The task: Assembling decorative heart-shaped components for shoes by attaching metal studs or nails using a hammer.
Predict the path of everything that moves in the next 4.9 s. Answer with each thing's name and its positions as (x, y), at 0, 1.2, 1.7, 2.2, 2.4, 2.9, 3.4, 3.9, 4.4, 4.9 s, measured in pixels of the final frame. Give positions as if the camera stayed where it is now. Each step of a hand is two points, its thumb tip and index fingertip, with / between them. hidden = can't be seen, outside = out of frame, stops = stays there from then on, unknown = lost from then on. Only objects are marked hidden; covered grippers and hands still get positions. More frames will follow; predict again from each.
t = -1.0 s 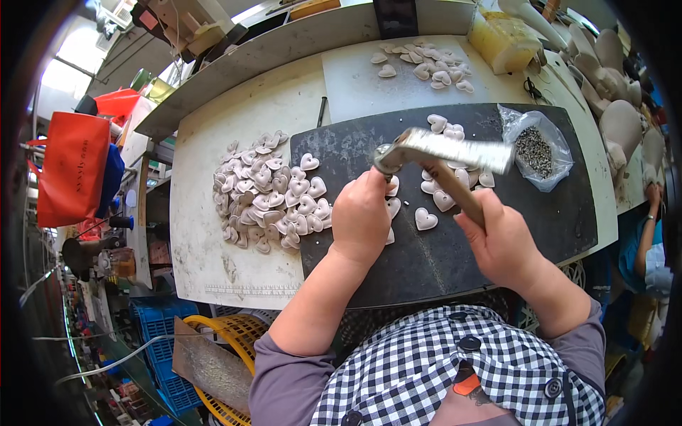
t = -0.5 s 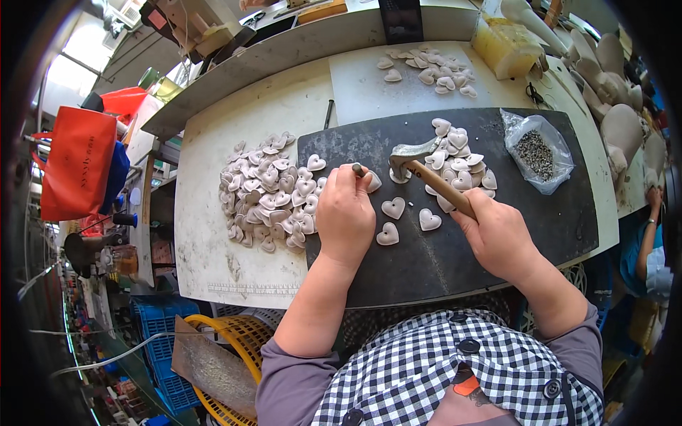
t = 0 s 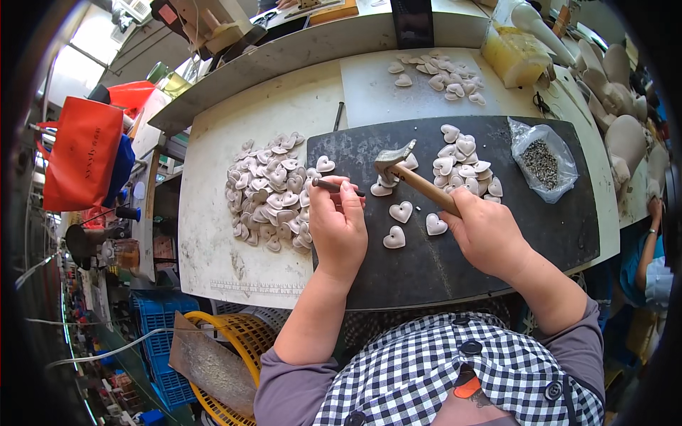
wooden-handled metal hammer: (413, 179) (463, 203) (438, 226) (441, 228) (442, 228) (451, 212) (472, 188) (473, 204) (427, 193) (435, 207)
dark metal punch: (335, 187) (366, 207) (368, 209) (368, 211) (379, 213) (381, 210) (376, 182) (389, 189) (366, 170) (366, 188)
pale pink heart piece: (436, 225) (392, 222) stops
pale pink heart piece: (408, 162) (408, 162) (408, 162) (408, 162) (408, 162) (408, 162) (408, 162) (398, 191) (389, 192) (389, 192)
left hand: (346, 183)/(346, 182) (388, 226)/(377, 210) (378, 216)/(379, 210) (372, 213)/(375, 210) (380, 216)/(384, 212) (385, 221)/(385, 216) (384, 185)/(379, 181) (387, 190)/(389, 181) (376, 176)/(374, 165) (373, 188)/(374, 182)
right hand: (446, 216)/(456, 206) (480, 250)/(483, 241) (461, 264)/(472, 253) unknown

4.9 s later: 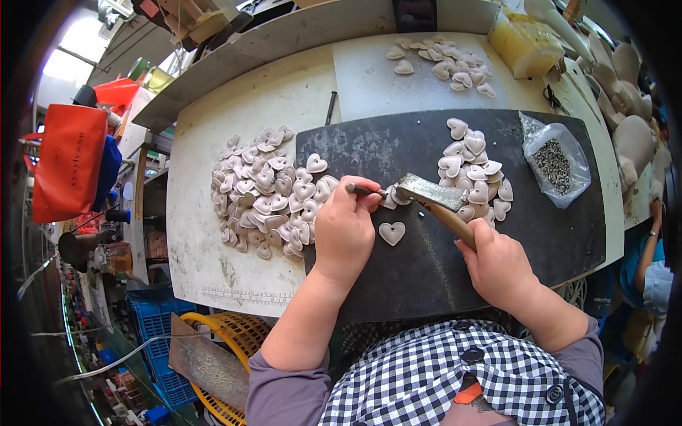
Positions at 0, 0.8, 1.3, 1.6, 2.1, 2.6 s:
wooden-handled metal hammer: (439, 210) (471, 172) (422, 193) (521, 161) (544, 189) (527, 204)
dark metal punch: (363, 191) (387, 179) (340, 180) hidden hidden hidden
handful of pale pink heart pieces: hidden hidden hidden hidden (465, 170) (375, 203)
left hand: (371, 190)/(373, 184) (386, 188)/(386, 182) (356, 180)/(354, 182) (391, 199)/(392, 189) (488, 199)/(475, 171) (392, 197)/(369, 184)
right hand: (460, 246)/(471, 229) (481, 236)/(487, 216) (456, 232)/(469, 223) (512, 221)/(512, 219) (529, 237)/(525, 237) (519, 249)/(521, 242)

